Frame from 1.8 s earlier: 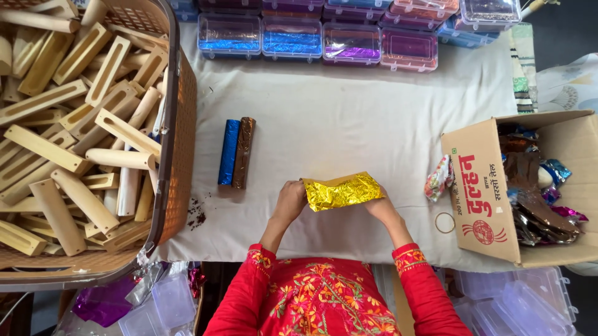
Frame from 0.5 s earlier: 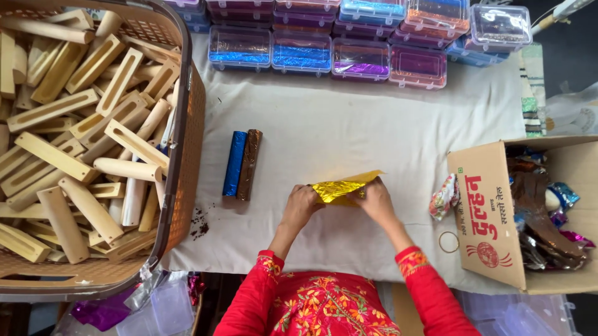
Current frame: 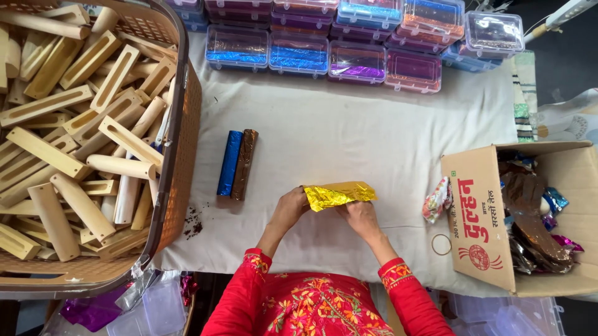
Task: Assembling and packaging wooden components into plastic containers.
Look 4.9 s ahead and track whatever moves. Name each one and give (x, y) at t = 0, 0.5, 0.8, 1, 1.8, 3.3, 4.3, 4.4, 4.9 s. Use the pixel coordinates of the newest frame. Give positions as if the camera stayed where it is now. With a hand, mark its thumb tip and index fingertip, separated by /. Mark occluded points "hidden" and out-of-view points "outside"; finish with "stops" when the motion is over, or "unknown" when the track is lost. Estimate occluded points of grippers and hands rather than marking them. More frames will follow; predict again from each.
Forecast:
gold foil-wrapped wooden piece: (338, 195) (340, 195) (337, 198) (339, 197) (336, 192) (330, 183) (331, 190) stops
left hand: (313, 206)/(316, 194) (312, 207)/(311, 194) (311, 211)/(307, 196) (313, 213)/(309, 194) (312, 198)/(308, 186) (314, 194)/(299, 187) (309, 185)/(315, 179) (305, 187)/(315, 182) (302, 188)/(312, 182)
right hand: (338, 207)/(341, 195) (340, 208)/(344, 199) (342, 210)/(345, 199) (343, 208)/(344, 198) (339, 211)/(339, 191) (349, 192)/(349, 183) (352, 192)/(351, 184) (353, 190)/(354, 185) (338, 202)/(336, 182)

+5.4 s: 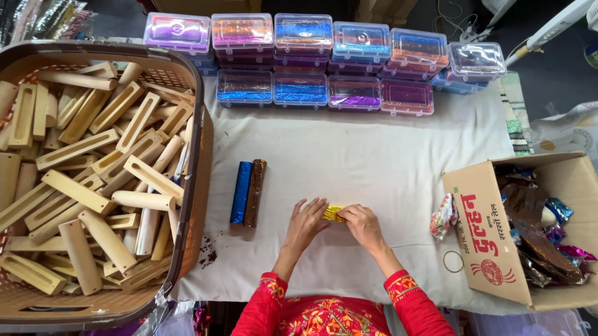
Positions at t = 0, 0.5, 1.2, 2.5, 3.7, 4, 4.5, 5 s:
gold foil-wrapped wooden piece: (335, 214) (339, 213) (334, 210) (266, 182) (261, 190) stops
crumpled patterned cloth: (443, 216) (443, 216) (443, 216) (443, 216) (450, 223) (367, 215) (363, 197) (364, 196)
left hand: (326, 220)/(324, 203) (319, 214)/(324, 209) (319, 222)/(322, 205) (268, 200)/(257, 193) (325, 251)/(321, 225) (306, 259)/(299, 235) (301, 269)/(288, 239) (300, 263)/(290, 235)
right hand: (348, 220)/(340, 213) (342, 222)/(342, 211) (342, 218)/(337, 205) (330, 214)/(334, 197) (438, 229)/(436, 223) (361, 227)/(363, 217) (339, 225)/(347, 208) (341, 222)/(348, 205)

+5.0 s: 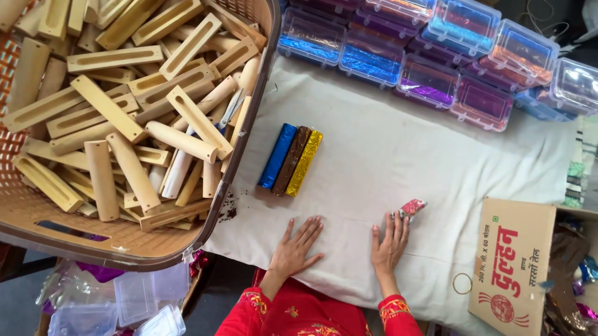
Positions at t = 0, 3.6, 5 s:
crumpled patterned cloth: (410, 209) (366, 264) (413, 250)
left hand: (322, 254)/(320, 223) (353, 254)/(361, 238) (378, 227)/(384, 227)

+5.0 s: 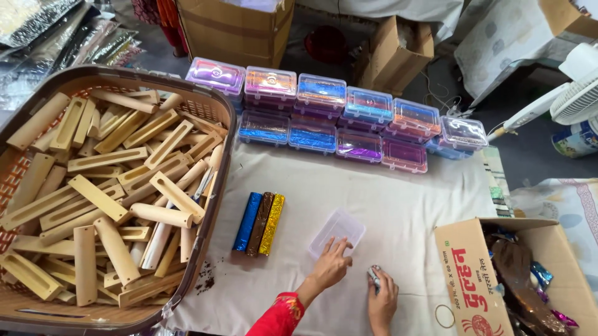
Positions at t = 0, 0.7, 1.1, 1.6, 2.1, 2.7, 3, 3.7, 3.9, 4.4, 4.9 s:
crumpled patterned cloth: (375, 276) (332, 268) (336, 270) (347, 244) (344, 245) (347, 247) (315, 246) (317, 245) (335, 258) (319, 241) (323, 241)
empty clear plastic hinged box: (337, 237) (327, 247) (336, 250) (329, 248) (333, 246) (334, 248) stops
left hand: (343, 264)/(347, 263) (310, 215)/(315, 205) (314, 264)/(311, 241) (325, 274)/(314, 226) (328, 276)/(313, 229) (330, 274)/(307, 230) stops
right hand: (369, 279)/(375, 268) (335, 280)/(329, 267) (339, 277)/(334, 264) (343, 253)/(349, 240) (345, 251)/(340, 242) (348, 254)/(344, 248) (320, 251)/(313, 244) (322, 250)/(314, 243) (342, 264)/(333, 264) (327, 249)/(319, 244) (326, 251)/(322, 238)

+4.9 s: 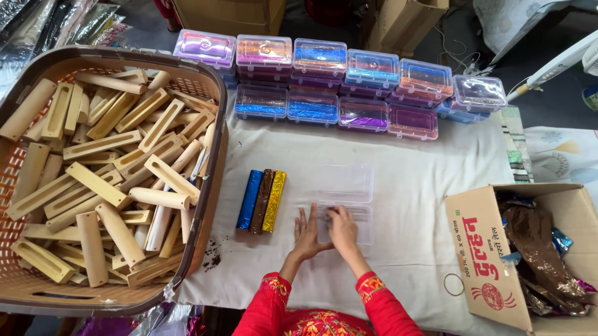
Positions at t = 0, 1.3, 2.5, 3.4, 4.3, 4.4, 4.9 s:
crumpled patterned cloth: (331, 215) (319, 214) (331, 214) (323, 229) (353, 214) (346, 214) (346, 228)
right hand: (334, 224)/(329, 212) (319, 221)/(316, 211) (336, 220)/(332, 210) (333, 228)/(326, 223) (356, 220)/(351, 210) (348, 221)/(344, 209) (352, 234)/(343, 232)

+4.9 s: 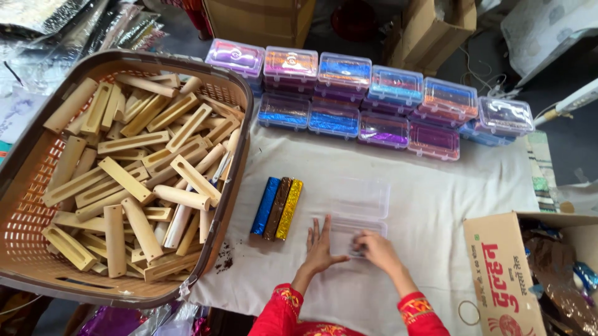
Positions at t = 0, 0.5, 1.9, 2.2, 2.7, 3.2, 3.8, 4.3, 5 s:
crumpled patterned cloth: (359, 245) (335, 235) (352, 232) (350, 241) (367, 233) (333, 242) (333, 239) (348, 228) (347, 242)
right hand: (365, 250)/(356, 248) (342, 239)/(335, 236) (354, 241)/(348, 229) (351, 244)/(352, 244) (371, 239)/(368, 225) (340, 245)/(333, 236) (340, 242)/(331, 240) (354, 235)/(348, 221) (348, 245)/(344, 244)

